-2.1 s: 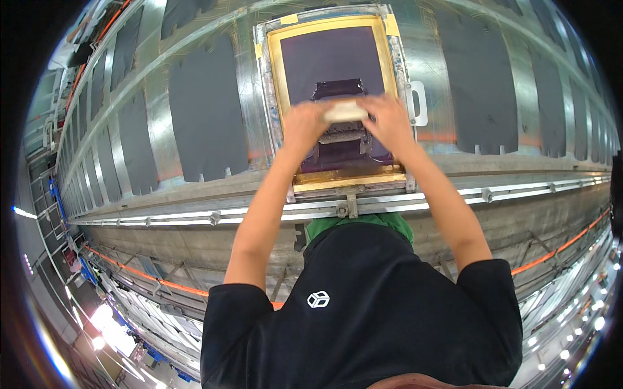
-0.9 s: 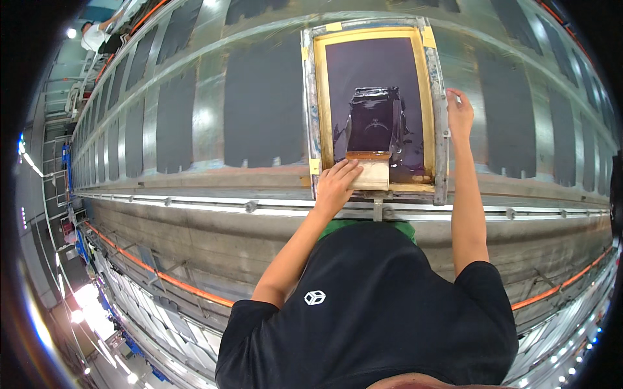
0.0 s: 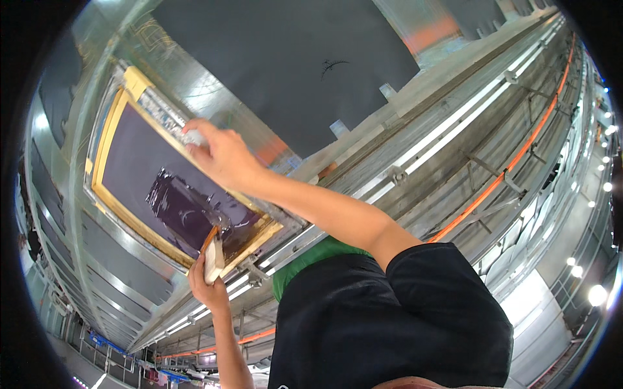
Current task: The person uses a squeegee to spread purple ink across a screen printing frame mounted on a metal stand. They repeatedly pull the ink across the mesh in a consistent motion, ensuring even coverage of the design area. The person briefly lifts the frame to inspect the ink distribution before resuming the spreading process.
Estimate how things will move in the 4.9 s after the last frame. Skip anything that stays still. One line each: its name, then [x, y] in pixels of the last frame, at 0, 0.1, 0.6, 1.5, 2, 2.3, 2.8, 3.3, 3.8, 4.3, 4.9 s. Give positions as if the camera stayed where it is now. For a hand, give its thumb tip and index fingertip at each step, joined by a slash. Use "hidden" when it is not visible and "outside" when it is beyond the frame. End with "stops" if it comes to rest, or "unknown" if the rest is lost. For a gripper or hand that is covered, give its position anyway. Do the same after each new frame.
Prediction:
wooden squeegee with orange blade: [213, 256] [215, 259] [215, 272] [206, 275] [209, 275] [210, 266] [229, 239] [187, 199] [224, 222] [219, 214] [224, 212]
screen printing frame with yellow border: [173, 187] [182, 177] [169, 159] [176, 158] [175, 161] [178, 165] [184, 198] [177, 193] [170, 201] stops
left hand: [213, 273]/[203, 255] [214, 273]/[205, 258] [215, 273]/[204, 264] [203, 278]/[198, 266] [207, 275]/[201, 265] [208, 274]/[200, 263] [229, 261]/[217, 245] [185, 215]/[178, 204] [218, 232]/[213, 221] [210, 223]/[208, 213] [219, 222]/[215, 213]
right hand: [192, 148]/[192, 129] [194, 154]/[192, 133] [186, 161]/[195, 176] [185, 162]/[181, 142] [191, 158]/[186, 135] [197, 146]/[190, 132] [209, 121]/[203, 111] [214, 124]/[199, 107] [247, 213]/[224, 207] [241, 207]/[222, 200] [244, 208]/[227, 200]

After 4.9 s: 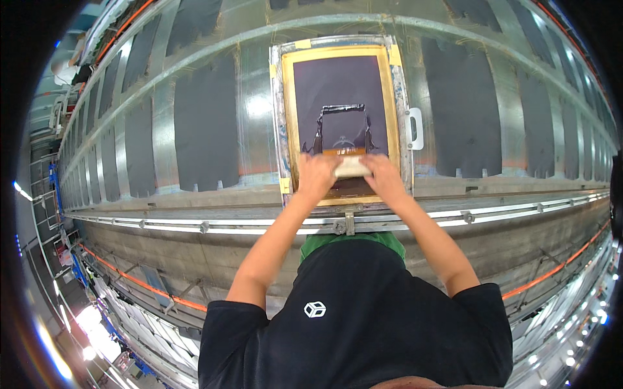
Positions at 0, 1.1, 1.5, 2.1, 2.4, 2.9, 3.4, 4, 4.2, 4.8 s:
wooden squeegee with orange blade: [348, 164] [238, 190] [223, 205] [212, 143] [213, 174] [216, 179] [220, 171] [217, 188] [196, 189] [156, 201]
screen printing frame with yellow border: [342, 119] [228, 134] [213, 139] [204, 142] [204, 142] [204, 142] [204, 142] [223, 135] [191, 141] [156, 157]
left hand: [334, 168]/[340, 159] [229, 204]/[231, 186] [217, 217]/[215, 201] [202, 151]/[204, 139] [205, 179]/[207, 167] [208, 183]/[211, 174] [210, 175]/[214, 167] [211, 199]/[210, 184] [192, 202]/[189, 187] [154, 212]/[151, 200]
right hand: [365, 174]/[361, 159] [294, 110]/[294, 106] [268, 117]/[270, 113] [224, 150]/[220, 135] [228, 180]/[221, 165] [231, 185]/[223, 170] [232, 181]/[228, 166] [266, 106]/[272, 101] [222, 113]/[229, 107] [174, 143]/[179, 139]

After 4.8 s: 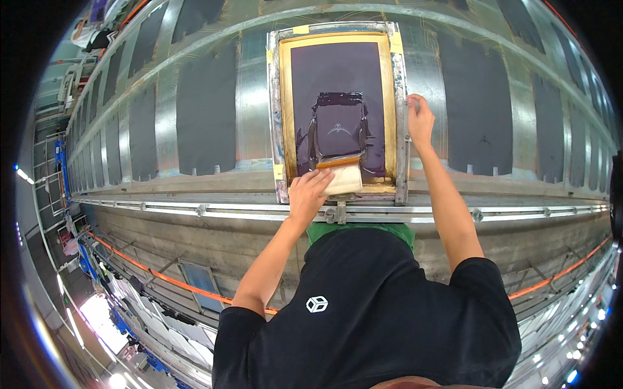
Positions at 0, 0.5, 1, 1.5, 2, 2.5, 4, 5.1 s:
wooden squeegee with orange blade: [340, 176] [341, 111] [342, 124] [343, 143] [340, 165] [342, 166] [219, 146] [223, 143]
screen printing frame with yellow border: [338, 109] [338, 110] [338, 110] [338, 110] [338, 110] [346, 108] [214, 125] [214, 125]
left hand: [324, 194]/[332, 175] [324, 122]/[332, 109] [323, 131]/[332, 118] [323, 148]/[332, 135] [322, 171]/[331, 158] [321, 180]/[332, 161] [210, 154]/[214, 143] [215, 150]/[219, 141]
right hand: [410, 99]/[410, 97] [358, 122]/[358, 103] [365, 134]/[358, 118] [364, 151]/[358, 134] [363, 172]/[361, 153] [418, 91]/[420, 86] [231, 155]/[226, 141] [234, 152]/[229, 140]

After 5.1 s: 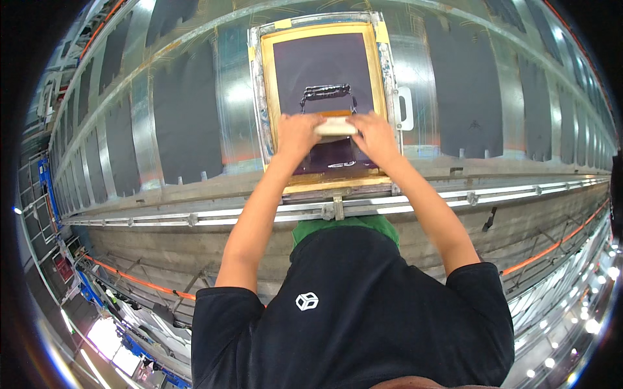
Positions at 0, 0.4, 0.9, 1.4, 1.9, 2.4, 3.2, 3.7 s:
wooden squeegee with orange blade: [334, 125] [325, 106] [310, 166] [211, 179] [198, 150] [204, 169] [195, 120] [206, 168]
screen printing frame with yellow border: [325, 102] [325, 102] [296, 103] [193, 130] [180, 136] stops
left hand: [316, 135]/[323, 123] [311, 120]/[317, 104] [295, 183]/[299, 164] [206, 196]/[203, 180] [191, 163]/[192, 150] [196, 175]/[198, 163] [188, 130]/[190, 120] [198, 177]/[199, 165]
right hand: [356, 137]/[349, 122] [398, 93]/[405, 82] [376, 72]/[376, 67] [249, 102]/[253, 95] [220, 123]/[224, 104] [219, 174]/[212, 161] [210, 125]/[205, 115] [224, 164]/[226, 146]

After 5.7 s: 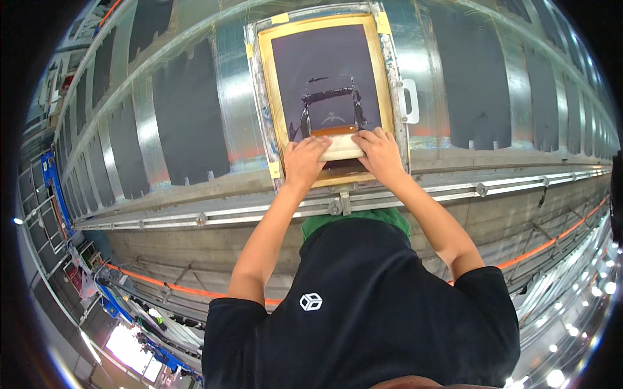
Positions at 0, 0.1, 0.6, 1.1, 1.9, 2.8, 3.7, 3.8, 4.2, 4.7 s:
wooden squeegee with orange blade: [338, 144] [339, 135] [338, 146] [337, 149] [305, 168] [209, 165] [209, 147] [212, 165] [203, 130] [206, 137]
screen printing frame with yellow border: [327, 97] [327, 97] [327, 97] [327, 97] [302, 100] [204, 129] stops
left hand: [320, 153]/[327, 137] [318, 146]/[327, 128] [317, 152]/[326, 136] [319, 156]/[327, 141] [290, 185]/[293, 167] [203, 178]/[201, 164] [202, 157]/[204, 145] [206, 173]/[208, 162] [195, 141]/[197, 131] [199, 152]/[198, 139]
right hand: [361, 151]/[354, 133] [361, 143]/[355, 125] [359, 152]/[352, 133] [356, 158]/[354, 138] [379, 66]/[380, 61] [234, 120]/[239, 98] [223, 153]/[216, 141] [227, 172]/[219, 160] [218, 136]/[212, 125] [258, 109]/[265, 96]

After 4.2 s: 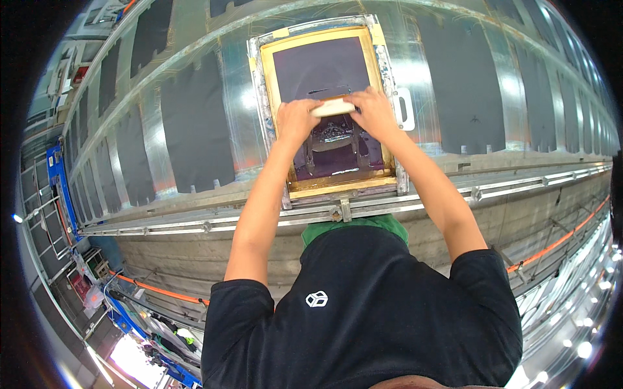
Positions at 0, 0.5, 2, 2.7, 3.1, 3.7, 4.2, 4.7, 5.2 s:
wooden squeegee with orange blade: [332, 107] [330, 116] [213, 165] [206, 143] [215, 171] [216, 172] [216, 167] [165, 198] [161, 211]
screen printing frame with yellow border: [327, 108] [327, 108] [327, 108] [327, 108] [327, 108] [327, 108] [217, 131] [158, 157] [159, 161]
left hand: [316, 119]/[320, 107] [316, 133]/[320, 117] [207, 179]/[206, 165] [200, 152]/[200, 142] [208, 178]/[208, 166] [207, 178]/[208, 167] [213, 185]/[208, 170] [166, 212]/[160, 198] [160, 219]/[156, 208]
right hand: [353, 117]/[347, 103] [397, 98]/[402, 86] [237, 129]/[242, 112] [223, 146]/[214, 136] [231, 173]/[220, 161] [232, 173]/[232, 154] [253, 101]/[255, 95] [174, 140]/[179, 134] [170, 148]/[175, 139]

